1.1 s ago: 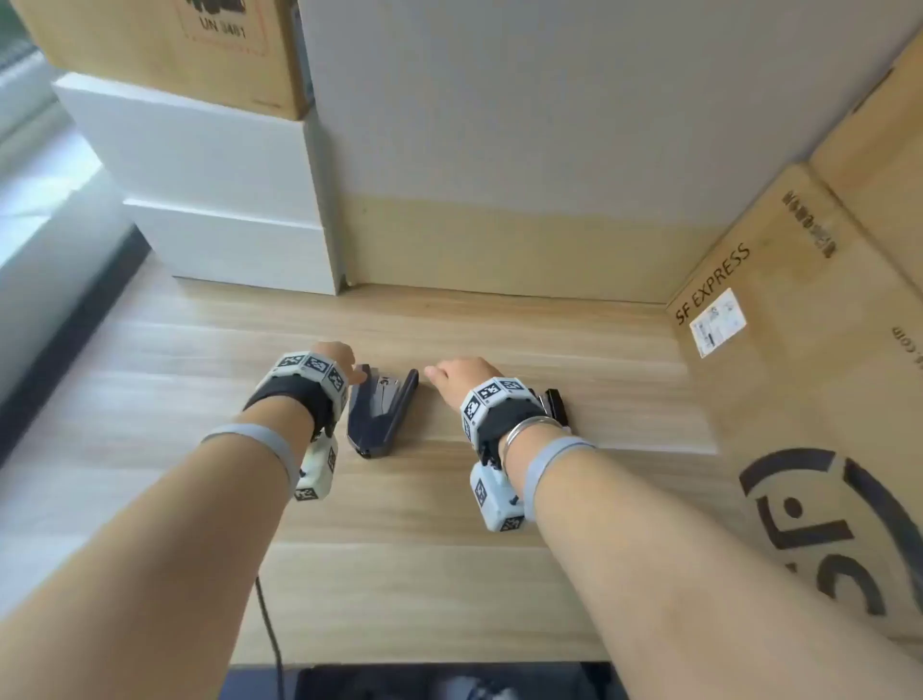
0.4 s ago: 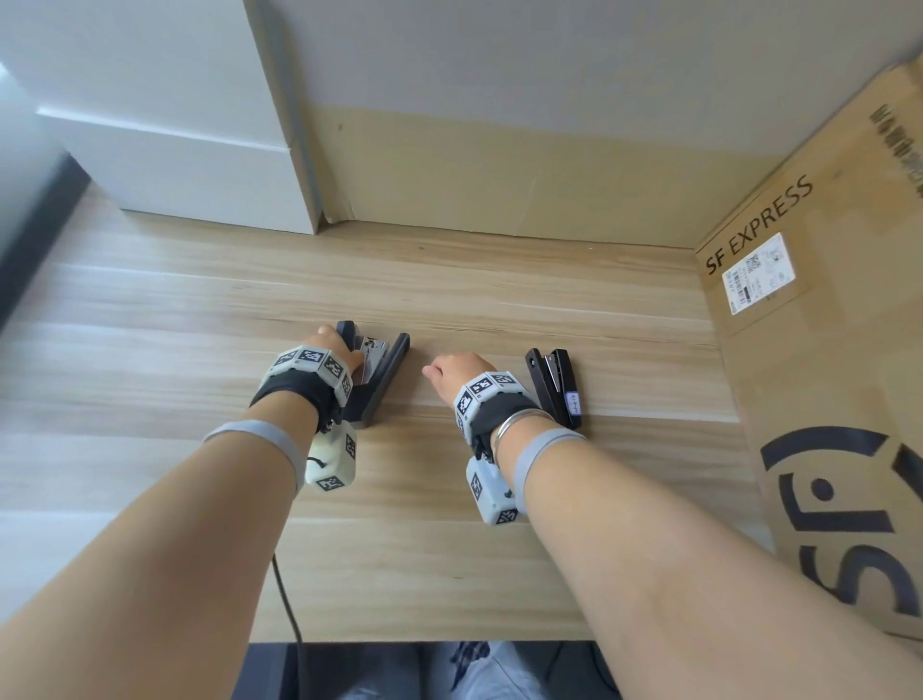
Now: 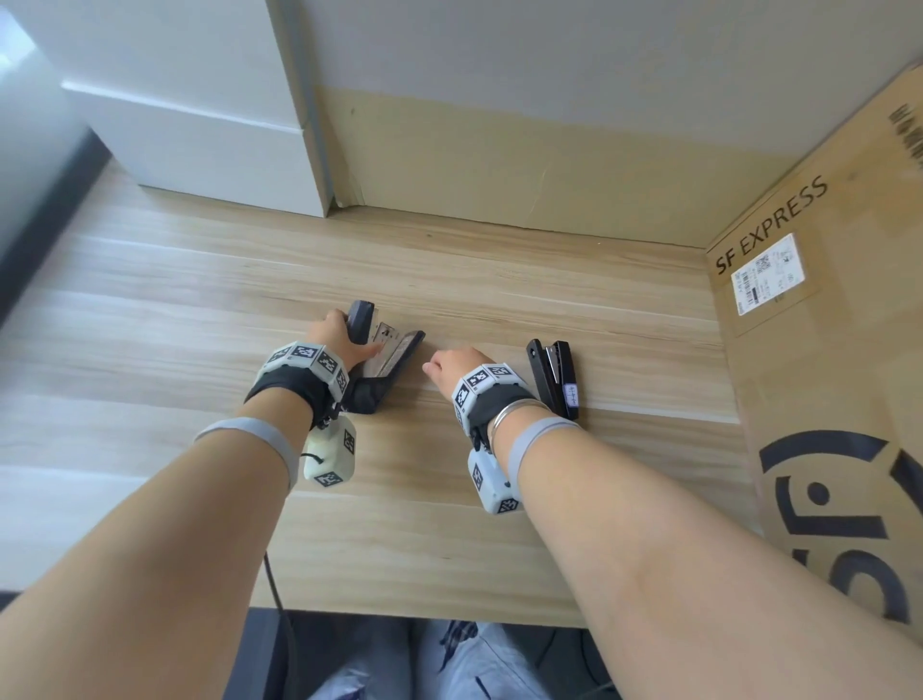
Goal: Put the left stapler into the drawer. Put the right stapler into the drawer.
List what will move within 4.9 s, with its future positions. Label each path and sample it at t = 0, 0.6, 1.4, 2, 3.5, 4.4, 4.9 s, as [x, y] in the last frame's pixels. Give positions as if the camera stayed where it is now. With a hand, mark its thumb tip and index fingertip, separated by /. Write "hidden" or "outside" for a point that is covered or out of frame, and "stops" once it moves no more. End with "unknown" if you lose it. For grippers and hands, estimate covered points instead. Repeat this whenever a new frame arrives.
large dark gray stapler: [376, 359] [290, 395] outside [57, 687] hidden hidden hidden
small black stapler: [554, 378] [554, 378] [554, 378] [554, 378] [554, 378] [546, 366] [465, 389]
left hand: [379, 346]/[345, 332] [307, 371]/[271, 358] outside [86, 693]/[63, 685] [106, 592]/[105, 570] [338, 411]/[342, 401] [311, 421]/[314, 411]
right hand: [429, 359]/[443, 377] [375, 392]/[382, 386] [205, 519]/[201, 486] [198, 517]/[185, 468] [244, 477]/[241, 428] [542, 380]/[563, 336] [462, 416]/[491, 371]

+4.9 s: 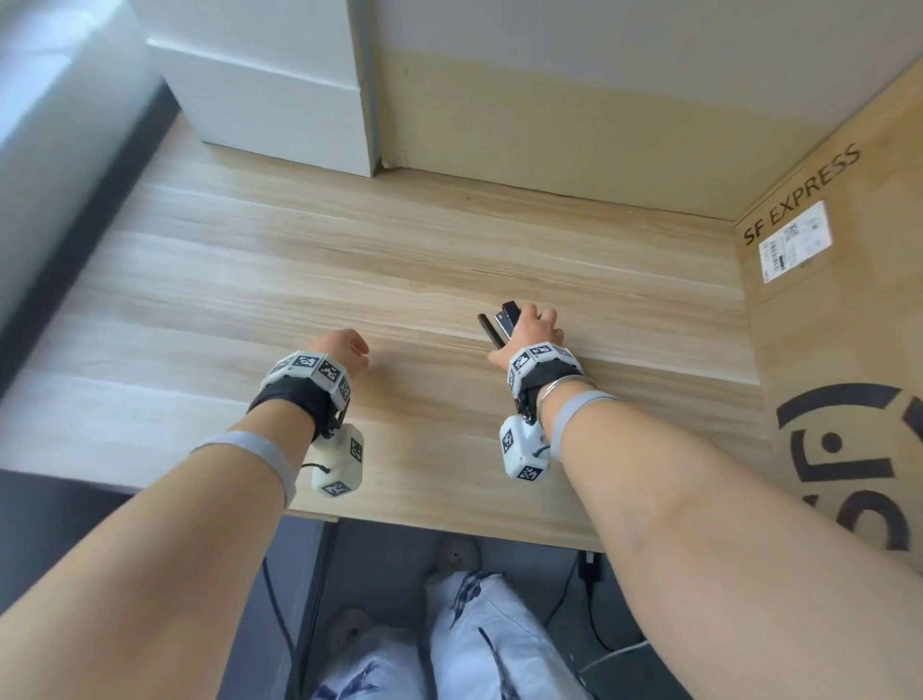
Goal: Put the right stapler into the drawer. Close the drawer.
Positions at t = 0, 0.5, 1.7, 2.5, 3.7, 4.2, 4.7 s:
small black stapler: [503, 329] [240, 450] [191, 606] [67, 667] [67, 667] hidden hidden
gray drawer with wooden front: [271, 613] [271, 613] [271, 613] [271, 613] [271, 613] [252, 534] [258, 493]
left hand: [359, 357]/[361, 350] [196, 452]/[206, 438] [133, 628]/[154, 615] [81, 670]/[104, 654] outside [180, 574]/[159, 608] [223, 502]/[207, 534]
right hand: [497, 359]/[524, 321] [264, 456]/[286, 407] [231, 591]/[273, 560] [204, 528]/[219, 532] [278, 424]/[259, 387] stops

